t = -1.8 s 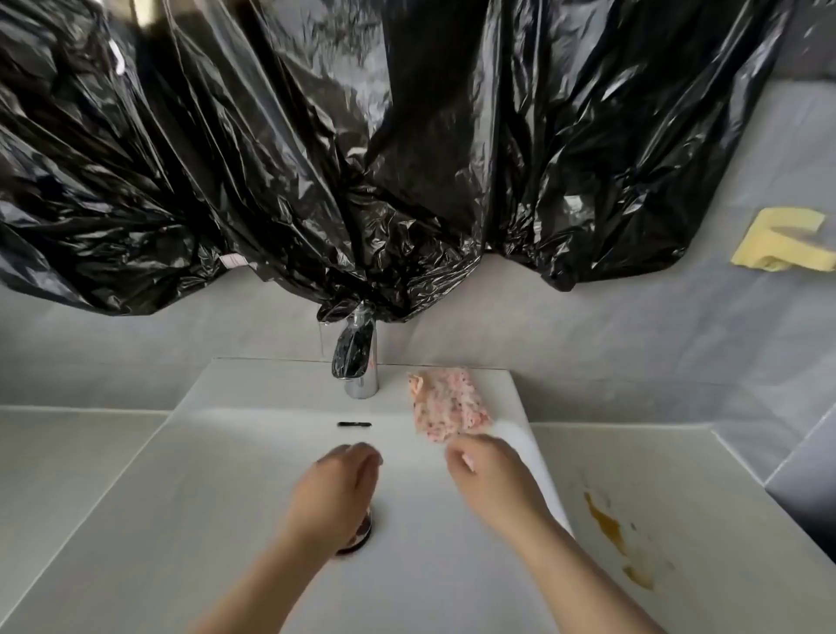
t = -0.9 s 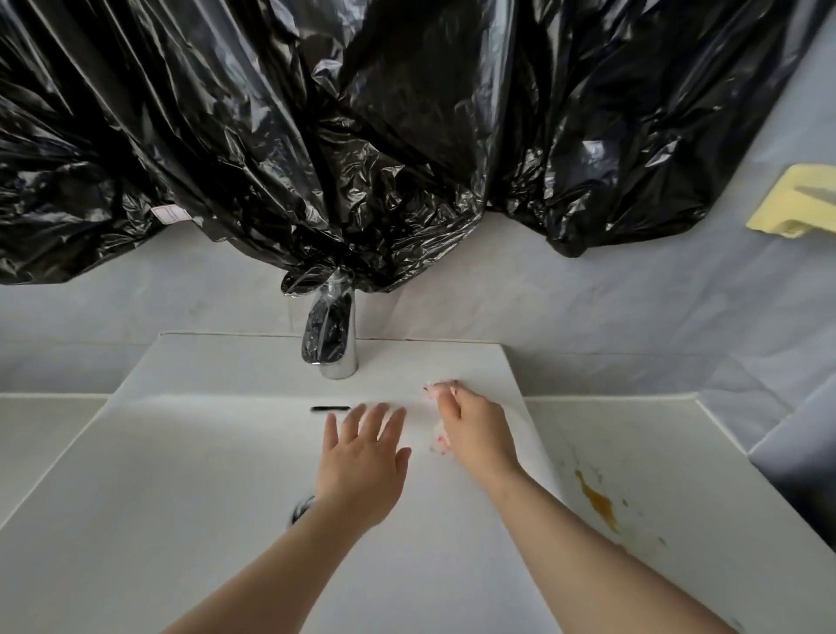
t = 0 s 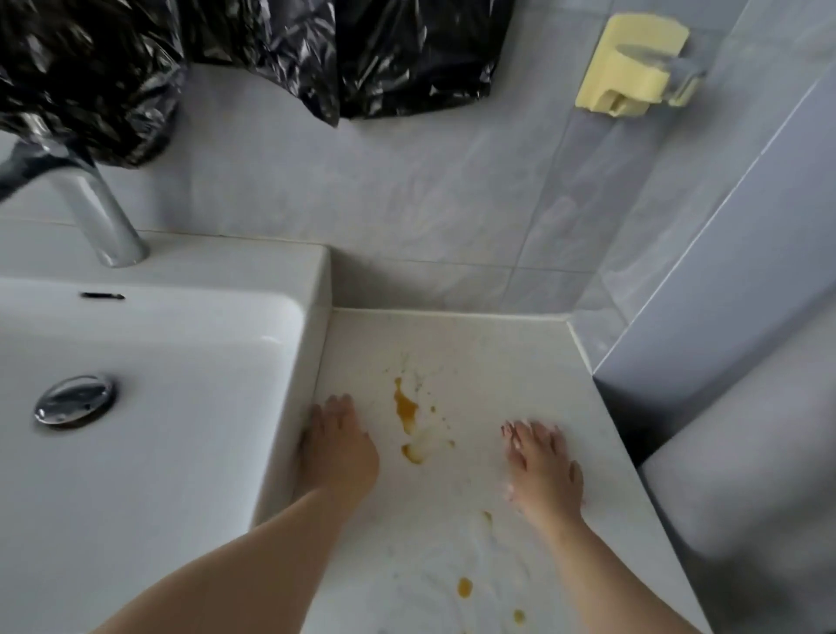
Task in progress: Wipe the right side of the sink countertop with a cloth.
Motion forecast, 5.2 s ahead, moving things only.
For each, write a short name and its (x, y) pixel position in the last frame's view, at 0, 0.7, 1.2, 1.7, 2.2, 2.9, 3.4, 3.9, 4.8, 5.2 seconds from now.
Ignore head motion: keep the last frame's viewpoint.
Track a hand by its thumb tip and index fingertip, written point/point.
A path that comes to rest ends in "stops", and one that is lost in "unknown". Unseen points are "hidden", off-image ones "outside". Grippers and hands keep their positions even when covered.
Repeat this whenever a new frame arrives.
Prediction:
pink patterned cloth: (529, 451) (532, 381) (555, 342) (460, 332) (354, 323) (363, 349) (557, 357) (495, 349) (503, 369) (562, 383)
left hand: (363, 422)/(343, 385) (371, 444)/(342, 432) (367, 439)/(340, 421) (366, 439)/(339, 422) (366, 443)/(342, 426) (366, 442)/(341, 427) (365, 441)/(340, 428) (366, 442)/(341, 428) (367, 441)/(341, 428) (369, 471)/(337, 447)
right hand: (500, 451)/(507, 424) (516, 373)/(525, 365) (535, 338)/(557, 328) (452, 331)/(459, 316) (342, 328)/(342, 311) (347, 354)/(344, 332) (533, 353)/(541, 339) (486, 358)/(487, 336) (484, 369)/(488, 346) (537, 378)/(542, 363)

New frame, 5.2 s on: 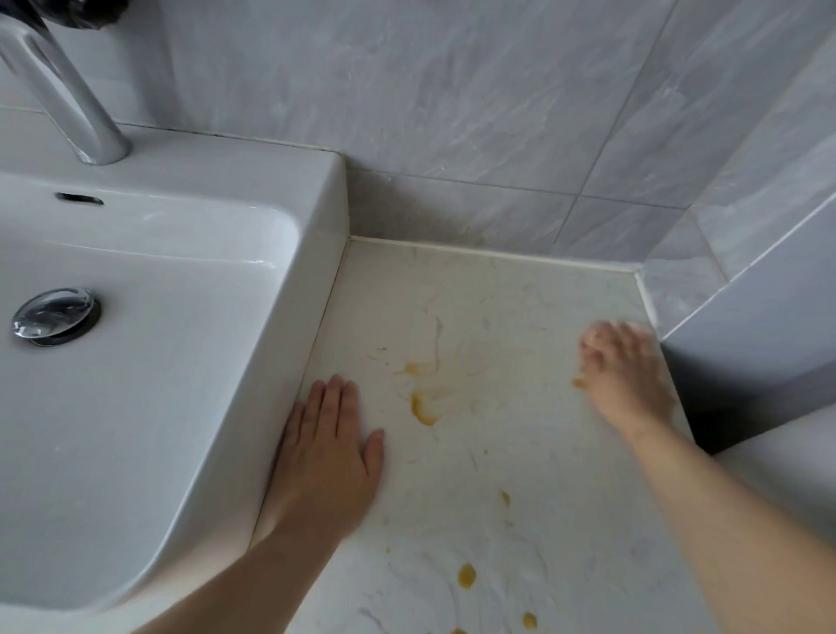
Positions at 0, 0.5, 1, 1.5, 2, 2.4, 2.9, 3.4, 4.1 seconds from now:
pink patterned cloth: (620, 348) (443, 336) (351, 334) (377, 349) (394, 357) (555, 360) (572, 363) (518, 371) (588, 391)
left hand: (371, 426)/(340, 394) (360, 430)/(331, 402) (339, 441)/(333, 410) (335, 437)/(334, 411) (342, 434)/(336, 409) (361, 426)/(337, 400) stops
right hand: (588, 339)/(597, 321) (445, 340)/(443, 307) (322, 343)/(316, 312) (375, 362)/(362, 326) (372, 366)/(363, 329) (526, 369)/(530, 338) (531, 390)/(527, 358) (492, 386)/(488, 358) (575, 401)/(565, 360)

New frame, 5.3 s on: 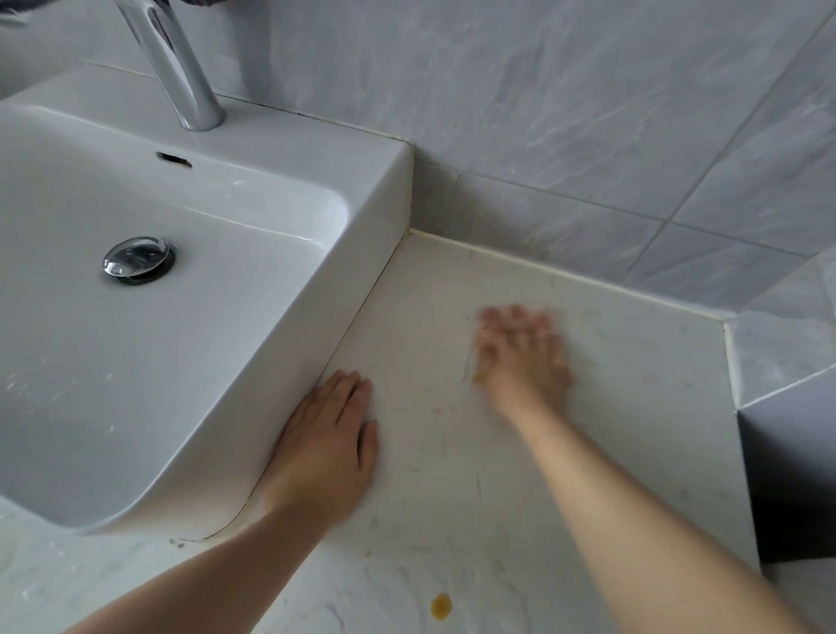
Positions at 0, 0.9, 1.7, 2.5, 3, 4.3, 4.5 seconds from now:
pink patterned cloth: (517, 335) (431, 362) (413, 336) (504, 378) (530, 394) (525, 478) (695, 482)
left hand: (362, 423)/(354, 397) (357, 442)/(349, 419) (329, 472)/(335, 437) (341, 468)/(336, 428) (339, 467)/(335, 430) (342, 463)/(337, 429) (343, 466)/(341, 439)
right hand: (464, 354)/(461, 323) (401, 380)/(397, 343) (390, 347)/(381, 310) (477, 402)/(466, 362) (521, 413)/(516, 372) (501, 517)/(491, 460) (652, 495)/(665, 449)

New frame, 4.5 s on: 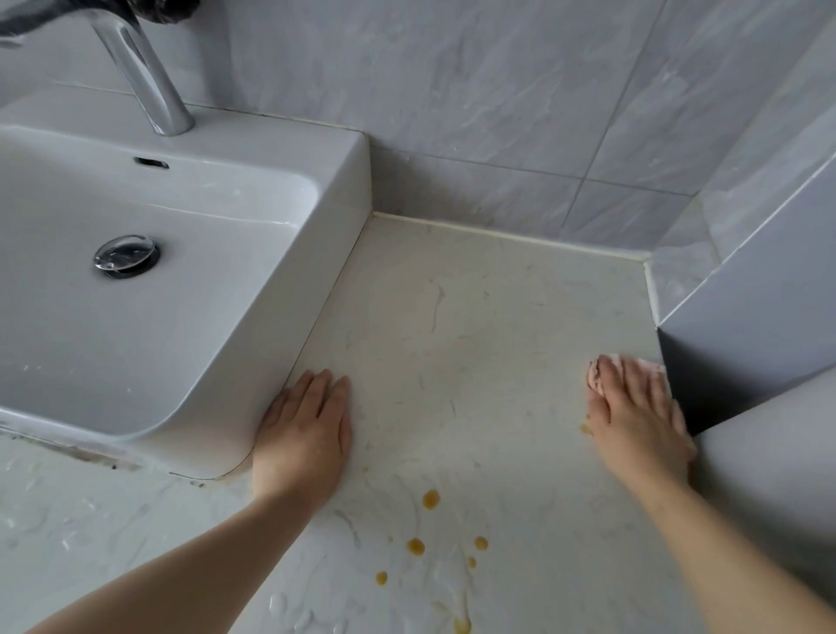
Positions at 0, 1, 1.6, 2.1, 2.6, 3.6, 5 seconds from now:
pink patterned cloth: (627, 384) (519, 449) (580, 382) (628, 398) (653, 437) (661, 463) (608, 473)
left hand: (338, 408)/(333, 392) (343, 425)/(329, 391) (346, 419)/(333, 397) (343, 429)/(332, 398) (345, 427)/(329, 402) (341, 443)/(334, 399) (308, 502)/(311, 454)
right hand: (595, 398)/(605, 365) (504, 475)/(495, 445) (559, 391)/(562, 369) (589, 413)/(603, 388) (613, 443)/(630, 413) (621, 459)/(640, 425) (558, 463)/(582, 431)

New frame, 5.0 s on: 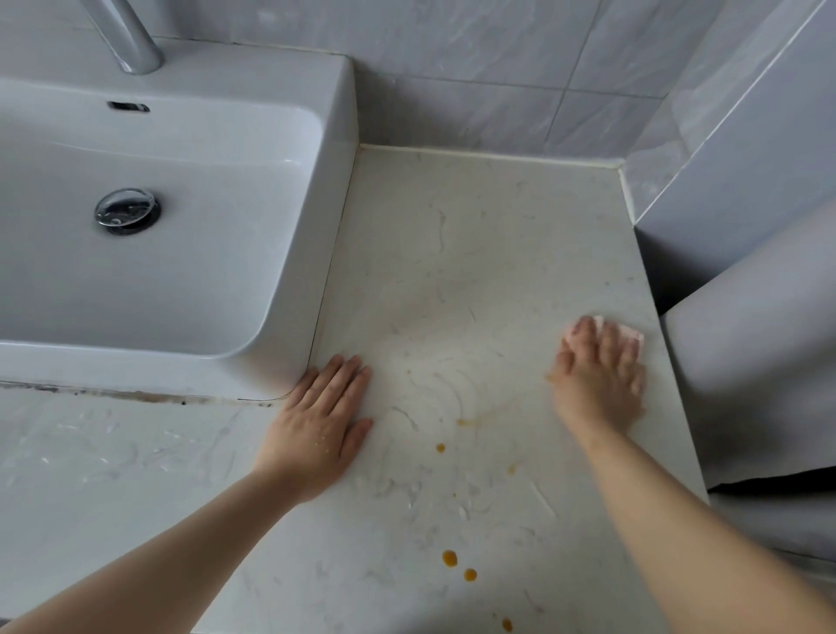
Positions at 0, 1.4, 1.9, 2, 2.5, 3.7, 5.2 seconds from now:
pink patterned cloth: (605, 346) (511, 365) (572, 383) (564, 398) (620, 430) (512, 439) (490, 498)
left hand: (368, 403)/(355, 371) (279, 451)/(290, 414) (325, 448)/(318, 410) (332, 450)/(319, 409) (343, 452)/(324, 390) stops
right hand: (564, 345)/(580, 319) (472, 370)/(489, 336) (538, 386)/(553, 349) (524, 400)/(539, 363) (554, 434)/(562, 391) (513, 461)/(508, 414) (456, 529)/(463, 464)

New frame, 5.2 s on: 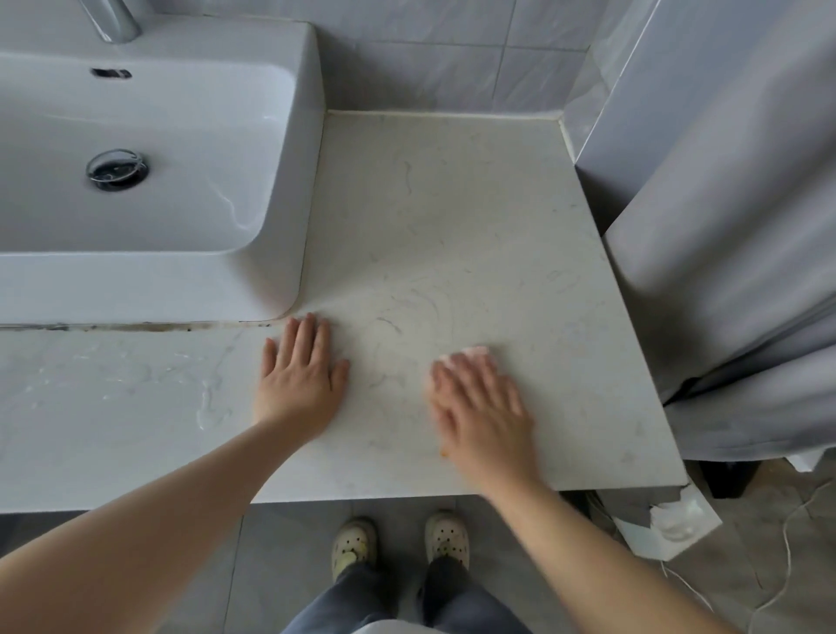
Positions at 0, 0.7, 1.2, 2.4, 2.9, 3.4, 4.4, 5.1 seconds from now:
pink patterned cloth: (468, 376) (505, 379) (446, 308) (365, 327) (478, 361) (480, 391) (447, 402) (316, 360)
left hand: (343, 353)/(320, 311) (289, 425)/(284, 341) (290, 425)/(276, 336) (294, 451)/(251, 335) (286, 459)/(261, 341) (292, 438)/(259, 336) (294, 422)/(258, 338) (71, 470)/(112, 342)
right hand: (441, 400)/(443, 357) (441, 384)/(464, 348) (408, 315)/(425, 288) (337, 349)/(346, 319) (425, 377)/(441, 339) (438, 409)/(455, 369) (415, 413)/(427, 365) (281, 368)/(307, 330)

